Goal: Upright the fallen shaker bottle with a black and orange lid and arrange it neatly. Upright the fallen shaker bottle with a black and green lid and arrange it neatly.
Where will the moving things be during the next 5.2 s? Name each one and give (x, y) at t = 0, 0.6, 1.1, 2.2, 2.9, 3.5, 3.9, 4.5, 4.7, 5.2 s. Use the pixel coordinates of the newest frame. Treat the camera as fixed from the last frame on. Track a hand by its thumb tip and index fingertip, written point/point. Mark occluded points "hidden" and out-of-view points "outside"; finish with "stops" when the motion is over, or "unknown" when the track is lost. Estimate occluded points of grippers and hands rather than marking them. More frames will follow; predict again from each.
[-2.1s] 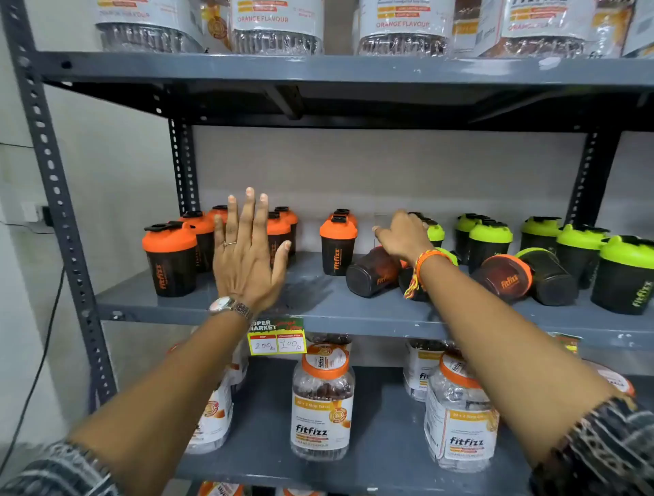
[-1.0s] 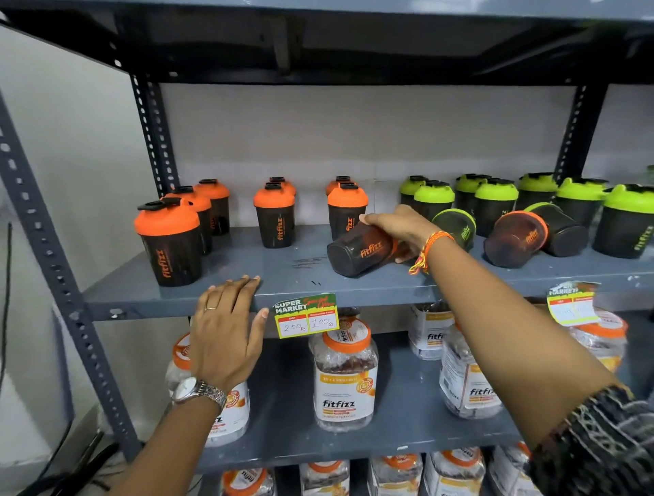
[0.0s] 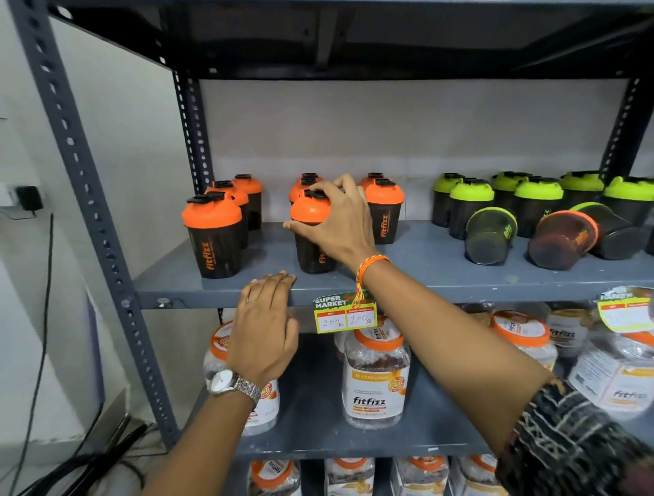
black shaker bottle with green lid: (489, 236) (489, 236) (489, 236) (491, 227) (498, 222) stops
black shaker bottle with orange lid: (562, 239) (562, 239) (562, 239) (562, 239) (562, 239) (559, 241) (558, 241) (614, 213) (648, 208) (536, 201)
left hand: (288, 316)/(289, 282) (295, 306)/(293, 279) (439, 293)/(422, 260) (451, 303)/(435, 278) (449, 303)/(436, 278) (450, 302)/(435, 276) (449, 303)/(434, 277) (452, 304)/(436, 277) (454, 307)/(436, 279) (435, 322)/(414, 282)
right hand: (284, 223)/(309, 191) (315, 199)/(349, 170) (495, 191)/(522, 189) (481, 210)/(497, 190) (483, 232)/(505, 192) (585, 217)/(601, 244) (562, 219)/(591, 233) (638, 216)/(600, 220) (639, 220)/(601, 210) (525, 213)/(514, 193)

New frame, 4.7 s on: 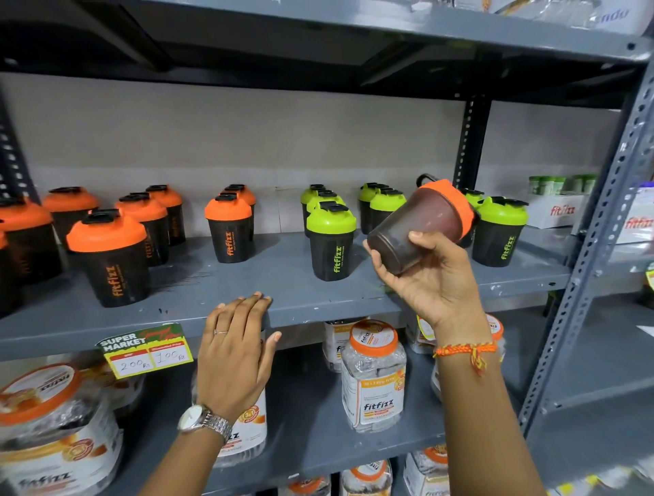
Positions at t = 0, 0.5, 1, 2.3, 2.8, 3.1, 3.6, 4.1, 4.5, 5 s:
black shaker bottle with orange lid: (421, 226) (316, 221) (244, 245) (229, 250) stops
black shaker bottle with green lid: (434, 238) (434, 238) (434, 238) (434, 238) (432, 232) (436, 243) (438, 230) (423, 234) (418, 237) (431, 241)
left hand: (275, 331)/(262, 302) (248, 351)/(232, 308) (248, 354)/(236, 304) (336, 326)/(316, 291) (328, 309)/(312, 284) (332, 319)/(315, 294) (333, 321)/(316, 295) (334, 322)/(318, 295) (336, 322)/(318, 295) (341, 295)/(319, 292)
right hand: (404, 239)/(389, 227) (298, 236)/(306, 212) (231, 268)/(248, 232) (405, 237)/(419, 211) (428, 217)/(448, 227) (427, 232)/(433, 239) (436, 236)/(436, 229) (409, 250)/(442, 216) (407, 254)/(431, 224) (410, 269)/(434, 238)

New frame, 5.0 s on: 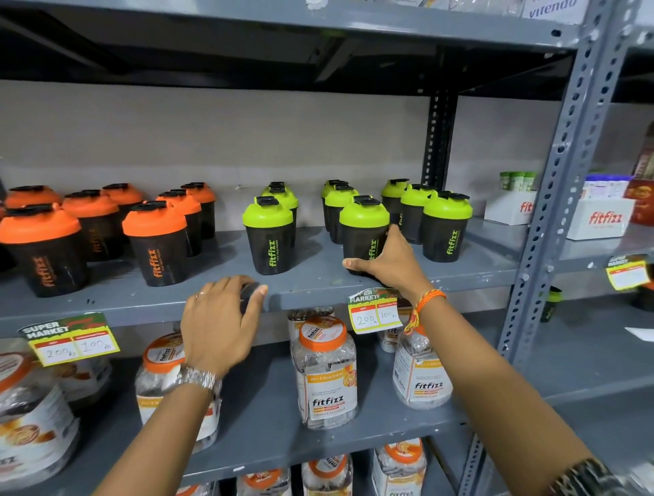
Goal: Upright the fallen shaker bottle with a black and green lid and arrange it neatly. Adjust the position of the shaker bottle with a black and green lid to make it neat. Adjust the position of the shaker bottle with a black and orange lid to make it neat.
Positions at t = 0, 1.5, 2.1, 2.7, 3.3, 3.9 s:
black shaker bottle with orange lid: (45, 252) (45, 252) (45, 252) (45, 252) (65, 249) (67, 249)
black shaker bottle with green lid: (269, 236) (286, 237) (285, 237) (278, 234) stops
left hand: (259, 287)/(247, 284) (285, 274)/(275, 244) (282, 276)/(272, 244) (83, 264)/(51, 236) (54, 297)/(49, 254) (51, 296)/(49, 262)
right hand: (343, 263)/(375, 232) (363, 272)/(368, 236) (366, 274)/(366, 239) (234, 297)/(232, 267) (151, 289)/(173, 253) (145, 290)/(175, 251)

